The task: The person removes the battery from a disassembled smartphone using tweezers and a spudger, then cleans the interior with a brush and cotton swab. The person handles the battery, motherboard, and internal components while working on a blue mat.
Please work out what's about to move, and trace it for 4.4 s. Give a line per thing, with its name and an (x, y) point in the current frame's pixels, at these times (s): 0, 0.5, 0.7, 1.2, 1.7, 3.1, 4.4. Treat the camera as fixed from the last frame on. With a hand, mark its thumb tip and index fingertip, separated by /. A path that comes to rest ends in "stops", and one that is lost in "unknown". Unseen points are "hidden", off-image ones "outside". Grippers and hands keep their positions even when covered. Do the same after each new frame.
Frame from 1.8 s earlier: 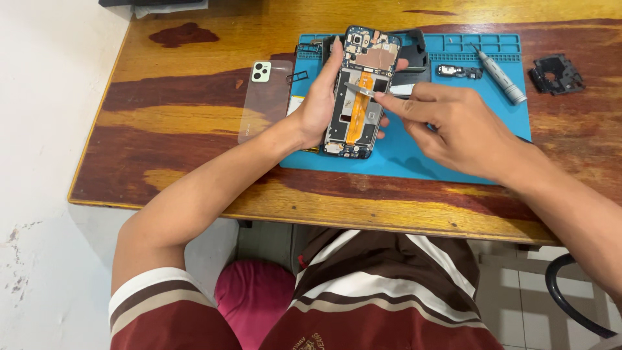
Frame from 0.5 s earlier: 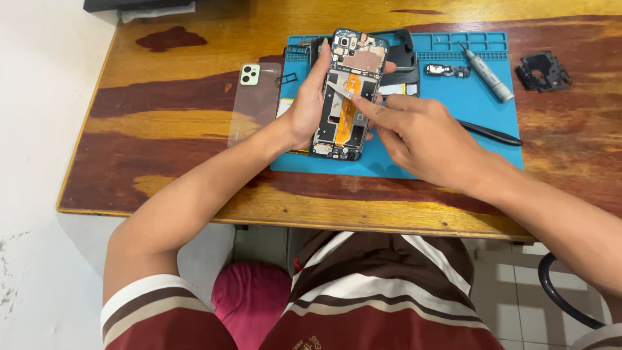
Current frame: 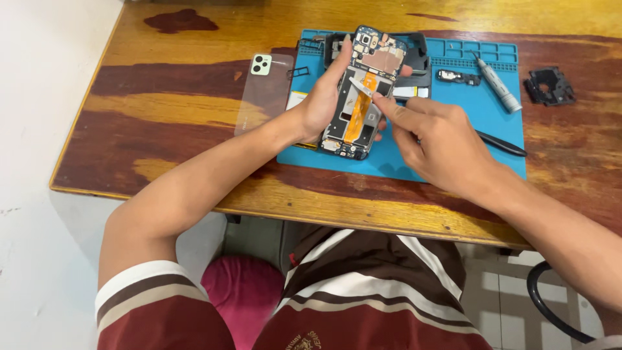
opened smartphone chassis with orange flex cable: (363, 93) (362, 97) (363, 98) (365, 103) stops
metal spudger: (365, 89) (365, 93) (367, 88) (383, 91) (381, 90) (374, 93) (368, 90)
left hand: (345, 35)/(411, 65) (339, 36)/(402, 70) (340, 40)/(411, 76) (356, 42)/(406, 92) (356, 44)/(403, 95) stops
right hand: (398, 129)/(372, 96) (402, 130)/(375, 99) (402, 124)/(376, 94) (417, 116)/(394, 94) (414, 116)/(394, 95) (407, 122)/(384, 95) (411, 124)/(375, 93)

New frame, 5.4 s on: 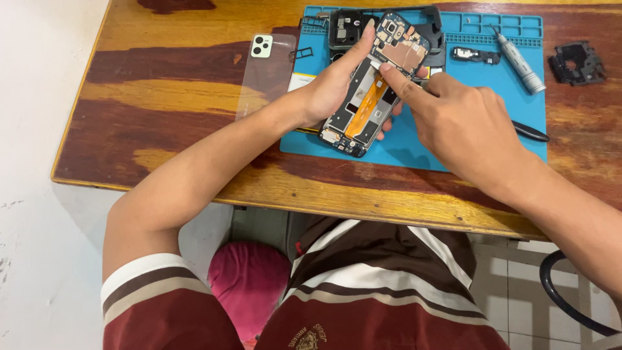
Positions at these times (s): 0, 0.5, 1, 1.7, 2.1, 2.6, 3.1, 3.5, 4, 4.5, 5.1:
left hand: (365, 20)/(419, 74) (367, 22)/(419, 79) (376, 26)/(417, 82) (375, 27)/(418, 84) (376, 27)/(419, 86) (376, 27)/(412, 84) (375, 27)/(411, 83) (375, 30)/(411, 86) (373, 31)/(409, 87) (378, 33)/(410, 89) (373, 33)/(411, 90)
right hand: (415, 102)/(386, 68) (415, 104)/(385, 68) (431, 116)/(392, 71) (425, 112)/(390, 71) (427, 113)/(390, 71) (424, 114)/(390, 73) stops

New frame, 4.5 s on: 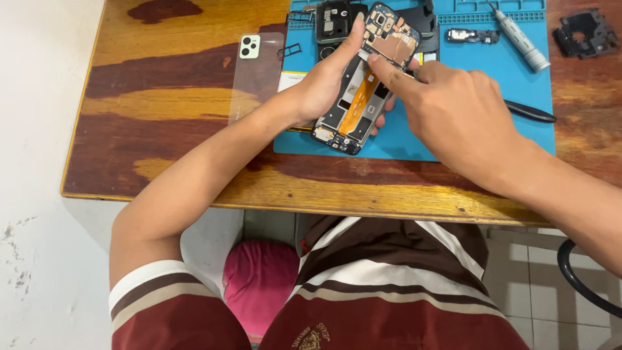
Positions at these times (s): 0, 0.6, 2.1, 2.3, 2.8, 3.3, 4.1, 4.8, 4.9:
opened smartphone chassis with orange flex cable: (365, 80) (365, 80) (361, 78) (360, 78) (360, 79) (361, 77) (359, 77) (359, 81) (369, 92)
metal spudger: (365, 55) (364, 57) (358, 64) (356, 61) (356, 62) (354, 72) (353, 78) (432, 76) (479, 18)
left hand: (357, 14)/(402, 71) (351, 14)/(402, 72) (345, 10)/(404, 68) (345, 11)/(400, 71) (345, 10)/(398, 72) (341, 10)/(403, 65) (341, 11)/(403, 60) (330, 13)/(410, 55) (338, 26)/(412, 66)
right hand: (414, 97)/(375, 56) (412, 96)/(375, 58) (399, 97)/(365, 66) (397, 95)/(363, 63) (397, 92)/(362, 63) (398, 100)/(363, 73) (400, 105)/(358, 74) (417, 55)/(415, 52) (436, 41)/(427, 46)

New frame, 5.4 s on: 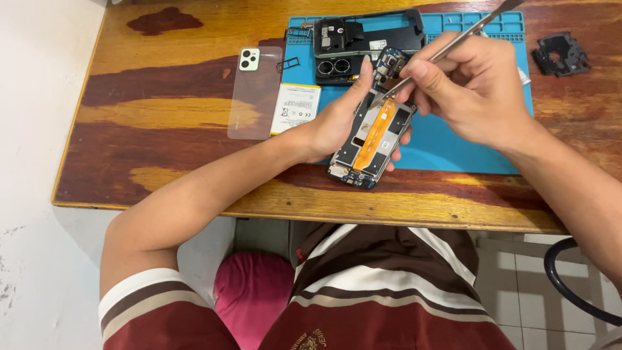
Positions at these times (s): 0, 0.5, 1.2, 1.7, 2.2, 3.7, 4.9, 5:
metal spudger: (447, 50) (443, 51) (443, 51) (442, 51) (435, 54) (438, 55) (430, 68) (432, 64)
left hand: (364, 56)/(414, 114) (364, 60)/(410, 115) (367, 59)/(412, 118) (366, 65)/(409, 120) stops
right hand: (413, 66)/(408, 73) (410, 71)/(404, 79) (415, 68)/(407, 80) (411, 72)/(404, 83) (409, 70)/(401, 80) (407, 74)/(400, 82) (397, 93)/(391, 101) (399, 82)/(393, 90)

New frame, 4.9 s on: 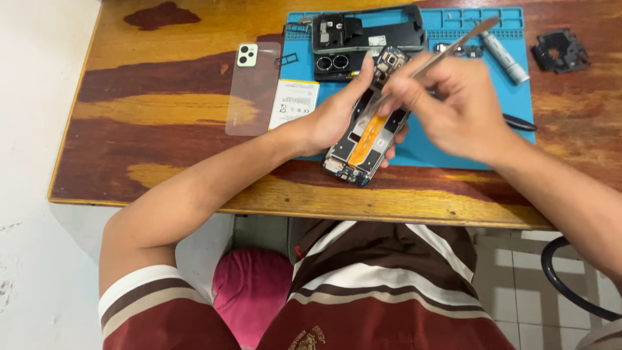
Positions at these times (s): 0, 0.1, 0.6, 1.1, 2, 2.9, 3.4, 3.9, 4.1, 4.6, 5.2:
metal spudger: (430, 64) (432, 60) (434, 63) (433, 62) (425, 71) (409, 84) (429, 64) (426, 70) stops
left hand: (364, 54)/(402, 117) (363, 54)/(403, 116) (365, 56)/(402, 115) (366, 53)/(405, 117) (364, 55)/(398, 121) (364, 53)/(401, 115) (364, 53)/(397, 119) (365, 53)/(394, 119) stops
right hand: (397, 89)/(390, 97) (399, 78)/(392, 86) (399, 80)/(392, 89) (400, 81)/(392, 89) (396, 92)/(393, 100) (383, 104)/(378, 113) (394, 82)/(389, 90) (393, 89)/(389, 93) (391, 91)/(388, 94) (391, 93)/(389, 100) (390, 89)/(385, 95)

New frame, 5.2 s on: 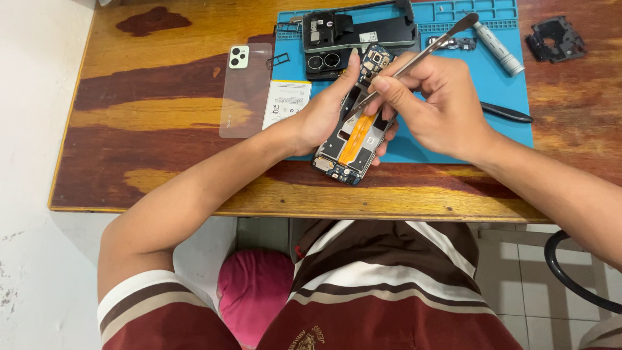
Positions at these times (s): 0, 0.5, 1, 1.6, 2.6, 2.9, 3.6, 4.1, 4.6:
opened smartphone chassis with orange flex cable: (360, 116) (359, 115) (359, 115) (358, 116) (359, 103) (358, 94) (358, 95) (357, 99) (356, 100)
metal spudger: (411, 64) (417, 54) (411, 58) (409, 61) (439, 28) (441, 26) (448, 30) (437, 25) (437, 27)
left hand: (352, 46)/(385, 118) (352, 46)/(392, 110) (350, 46)/(388, 113) (350, 48)/(385, 115) (331, 40)/(398, 82) (324, 31)/(396, 74) (323, 29)/(396, 73) (333, 32)/(393, 89) (337, 30)/(392, 89)
right hand: (378, 84)/(374, 90) (391, 64)/(384, 79) (386, 75)/(379, 85) (378, 82)/(374, 88) (420, 30)/(417, 53) (419, 33)/(420, 52) (421, 35)/(419, 47) (415, 32)/(415, 50) (411, 40)/(413, 55)

